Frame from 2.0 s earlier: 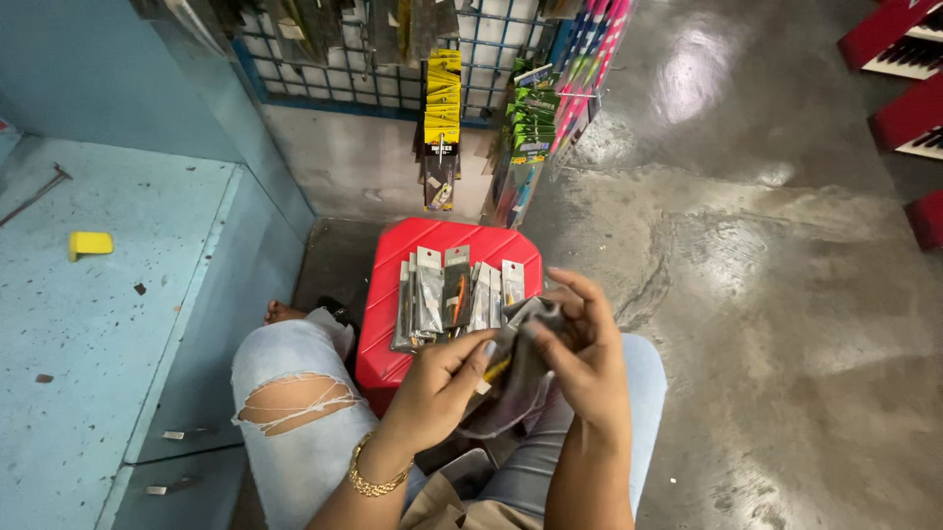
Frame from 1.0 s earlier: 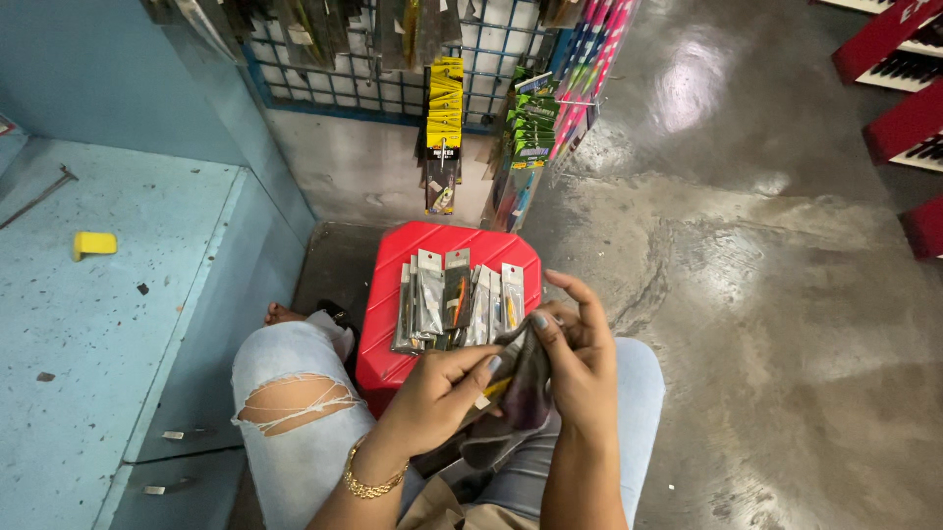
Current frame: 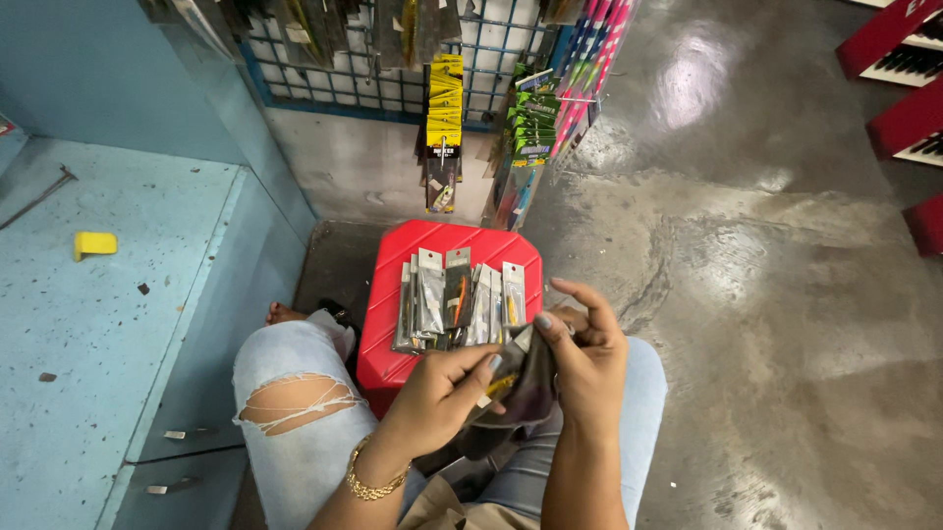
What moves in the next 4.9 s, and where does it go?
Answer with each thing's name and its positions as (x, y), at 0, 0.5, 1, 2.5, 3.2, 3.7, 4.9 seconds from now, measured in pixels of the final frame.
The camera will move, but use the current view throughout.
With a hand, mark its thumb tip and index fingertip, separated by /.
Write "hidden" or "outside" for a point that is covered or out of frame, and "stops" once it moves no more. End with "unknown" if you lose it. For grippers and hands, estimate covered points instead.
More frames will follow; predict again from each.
gray cleaning cloth: (528, 392) (552, 327) (507, 362) (485, 357) (485, 364) (482, 360) (498, 369)
yellow fishing lure packets with dark backing card: (502, 374) (486, 327) (518, 313) (487, 306) (493, 305) (489, 307) (483, 328)
left hand: (496, 371)/(517, 364) (464, 332)/(479, 316) (488, 346)/(508, 338) (446, 345)/(485, 320) (469, 343)/(494, 319) (465, 344)/(490, 323) (460, 332)/(484, 329)
right hand: (543, 324)/(560, 294) (620, 321)/(598, 285) (514, 335)/(538, 307) (490, 363)/(505, 299) (484, 350)/(499, 311) (485, 360)/(491, 307) (505, 349)/(506, 312)

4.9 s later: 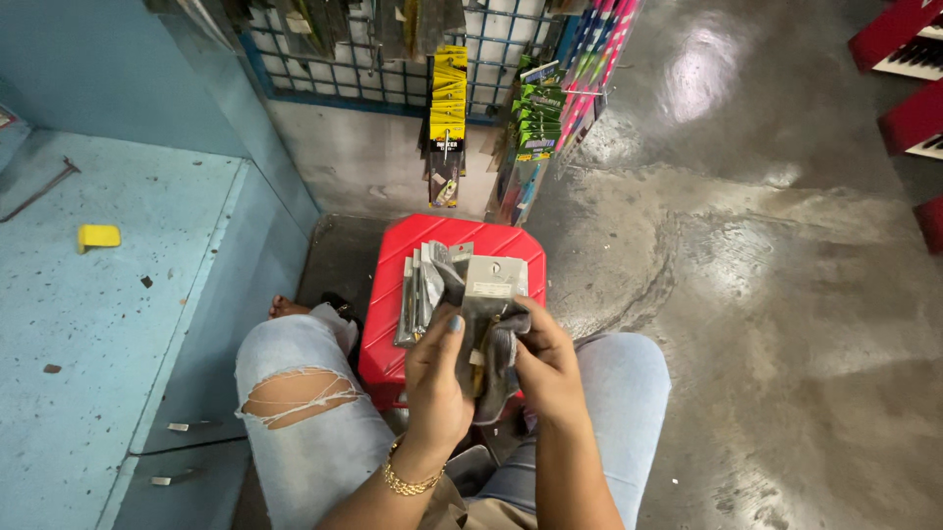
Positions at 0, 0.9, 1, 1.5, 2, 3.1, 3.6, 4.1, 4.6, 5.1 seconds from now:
yellow fishing lure packets with dark backing card: (485, 324) (454, 276) (456, 276) (457, 277) (433, 283) (469, 297) (469, 292) (472, 285) (484, 282) (511, 296)
left hand: (461, 328)/(485, 325) (454, 320)/(443, 304) (455, 322)/(443, 307) (452, 322)/(442, 309) (430, 317)/(419, 306) (477, 334)/(460, 311) (476, 331)/(462, 321) (471, 324)/(458, 318) (480, 320)/(472, 309) (494, 339)/(498, 323)
right hand: (507, 345)/(508, 307) (489, 346)/(501, 304) (488, 350)/(502, 304) (512, 327)/(504, 308) (509, 331)/(511, 297) (512, 340)/(526, 320) (514, 335)/(522, 323) (530, 319)/(519, 312) (519, 312)/(519, 319) (541, 311)/(533, 328)

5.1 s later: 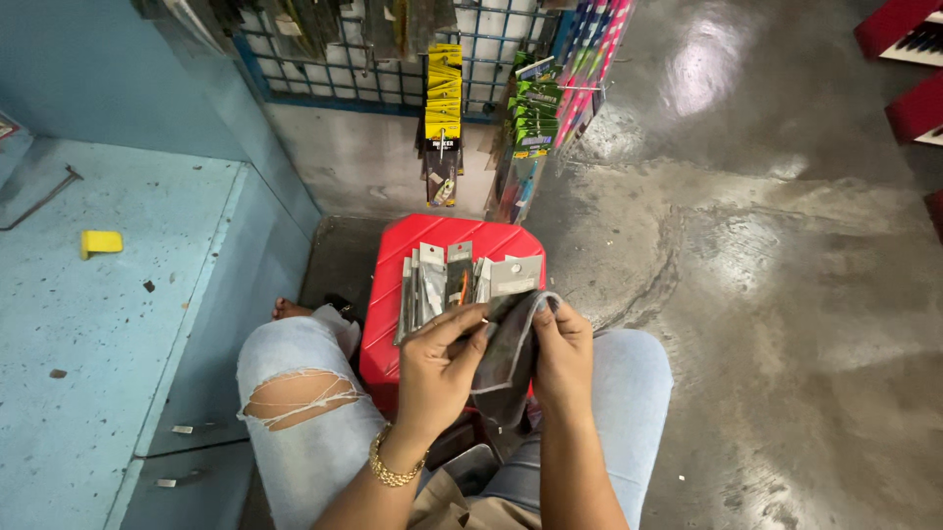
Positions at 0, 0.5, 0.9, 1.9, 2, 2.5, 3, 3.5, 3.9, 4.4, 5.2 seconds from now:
gray cleaning cloth: (508, 358) (502, 359) (504, 362) (497, 359) (495, 360) (498, 355) (516, 342) (548, 313) (603, 326) (601, 327) (529, 321)
yellow fishing lure packets with dark backing card: (508, 294) (502, 296) (469, 286) (453, 316) (449, 317) (450, 314) (454, 319) (435, 304) (364, 302) (419, 302) (474, 381)
left hand: (490, 338)/(495, 322) (492, 334)/(490, 320) (459, 314)/(388, 255) (456, 340)/(459, 302) (452, 350)/(458, 309) (422, 299)/(449, 268) (463, 351)/(457, 311) (453, 322)/(430, 290) (404, 313)/(366, 283) (449, 319)/(425, 285) (508, 372)/(513, 306)
right hand: (540, 309)/(532, 327) (526, 321)/(523, 320) (519, 325)/(516, 318) (518, 339)/(523, 324) (515, 339)/(522, 324) (514, 331)/(530, 317) (551, 317)/(565, 308) (626, 335)/(606, 305) (618, 323)/(622, 274) (579, 345)/(619, 282) (541, 316)/(538, 319)

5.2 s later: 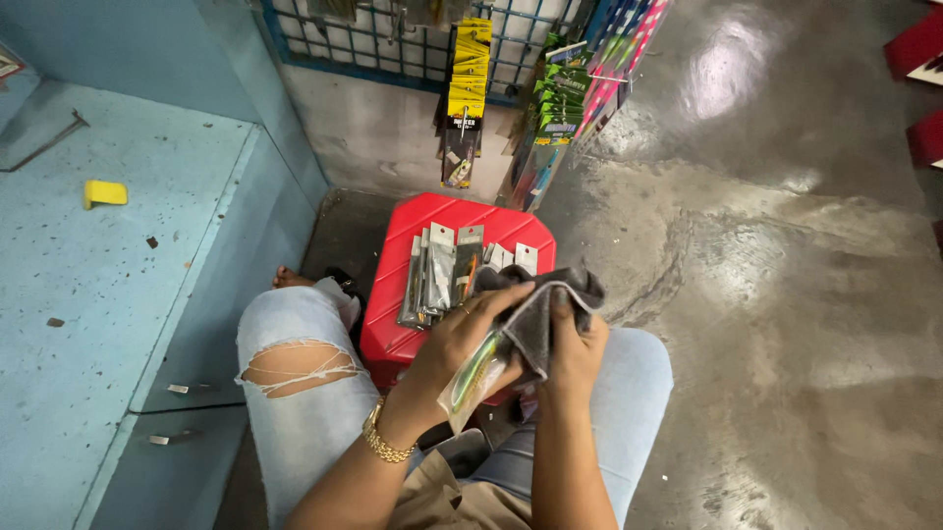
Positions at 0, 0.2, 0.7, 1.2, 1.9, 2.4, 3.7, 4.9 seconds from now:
gray cleaning cloth: (542, 309) (529, 297) (550, 296) (568, 305) (609, 314) (573, 284) (573, 382) (507, 282)
yellow fishing lure packets with dark backing card: (483, 365) (476, 365) (478, 346) (484, 349) (486, 300) (482, 322) (483, 307) (496, 332)
left hand: (520, 358)/(534, 292) (521, 362)/(523, 273) (506, 349)/(524, 278) (503, 370)/(524, 302) (498, 332)/(481, 260) (505, 344)/(492, 289) (451, 307)/(462, 242) (461, 287)/(437, 345)
right hand: (555, 306)/(552, 308) (496, 324)/(522, 292) (559, 281)/(563, 282) (575, 290)/(584, 285) (656, 332)/(621, 278) (523, 334)/(533, 316) (564, 402)/(583, 384) (452, 375)/(462, 349)

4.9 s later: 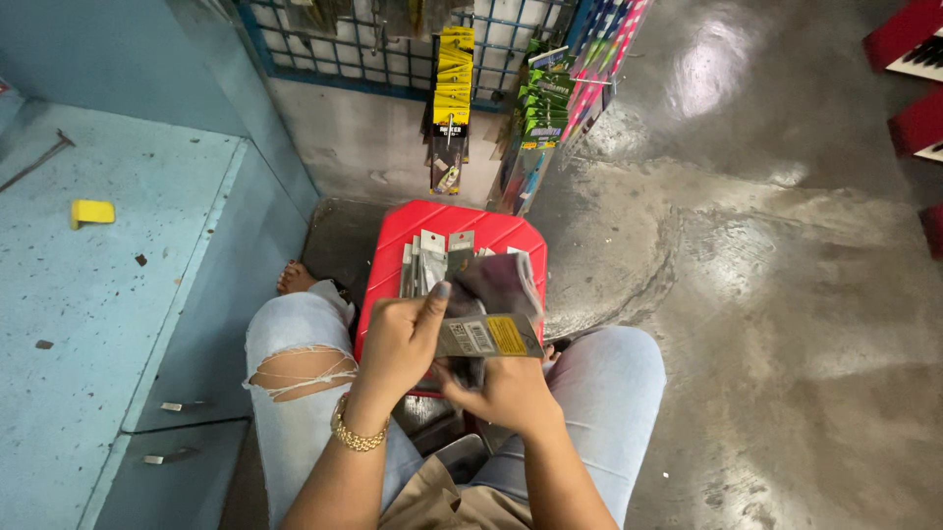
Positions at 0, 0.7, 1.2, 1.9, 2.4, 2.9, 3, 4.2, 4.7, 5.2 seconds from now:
gray cleaning cloth: (494, 287) (479, 284) (479, 283) (478, 286) (487, 289) (481, 304) (480, 304) (482, 295) (520, 335) (453, 343)
yellow fishing lure packets with dark backing card: (483, 337) (469, 338) (465, 333) (463, 341) (458, 331) (440, 323) (440, 320) (445, 322) (471, 301) (411, 279)
left hand: (446, 295)/(426, 353) (439, 294)/(417, 355) (437, 309)/(416, 354) (465, 358)/(457, 325) (477, 360)/(455, 344) (458, 322)/(453, 320) (456, 333)/(451, 320) (463, 341)/(454, 325) (395, 272)/(442, 269) (407, 276)/(448, 246)
right hand: (443, 382)/(452, 355) (441, 366)/(446, 351) (448, 364)/(451, 339) (447, 365)/(453, 338) (463, 364)/(452, 345) (467, 370)/(454, 357) (449, 367)/(441, 352) (447, 353)/(456, 340) (530, 326)/(524, 335) (447, 379)/(444, 357)

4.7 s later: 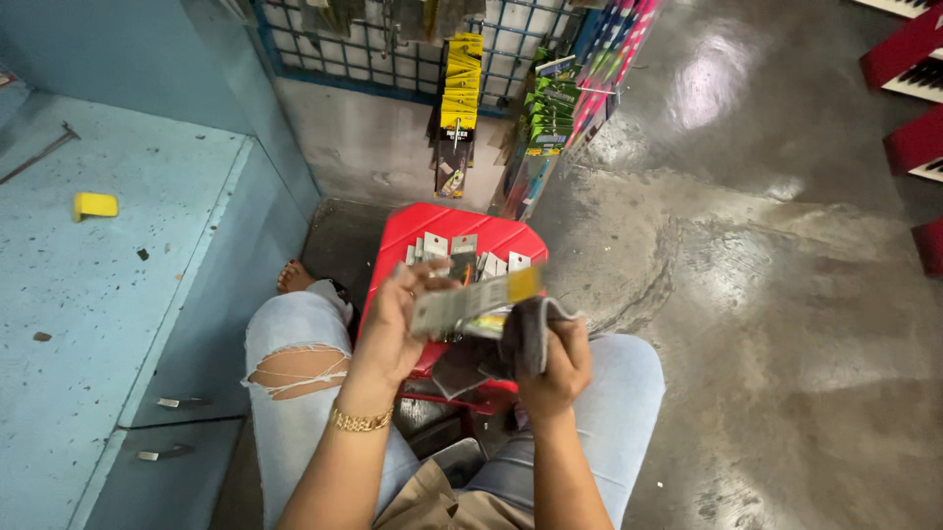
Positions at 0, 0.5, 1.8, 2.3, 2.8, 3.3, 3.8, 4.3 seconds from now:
gray cleaning cloth: (523, 339) (456, 345) (435, 339) (432, 356) (429, 374) (433, 371) (473, 333) (464, 336)
yellow fishing lure packets with dark backing card: (474, 303) (416, 280) (399, 265) (399, 262) (331, 261) (327, 296) (324, 306) (444, 275)
left hand: (401, 273)/(446, 271) (412, 277)/(453, 249) (389, 275)/(445, 249) (382, 265)/(452, 246) (313, 273)/(385, 245) (317, 315)/(404, 273) (313, 329)/(394, 284) (437, 291)/(499, 284)
right hand: (533, 330)/(527, 338) (450, 381)/(447, 358) (442, 367)/(428, 356) (423, 402)/(409, 368) (428, 409)/(422, 388) (435, 385)/(424, 356) (469, 365)/(469, 345) (470, 371)/(467, 343)

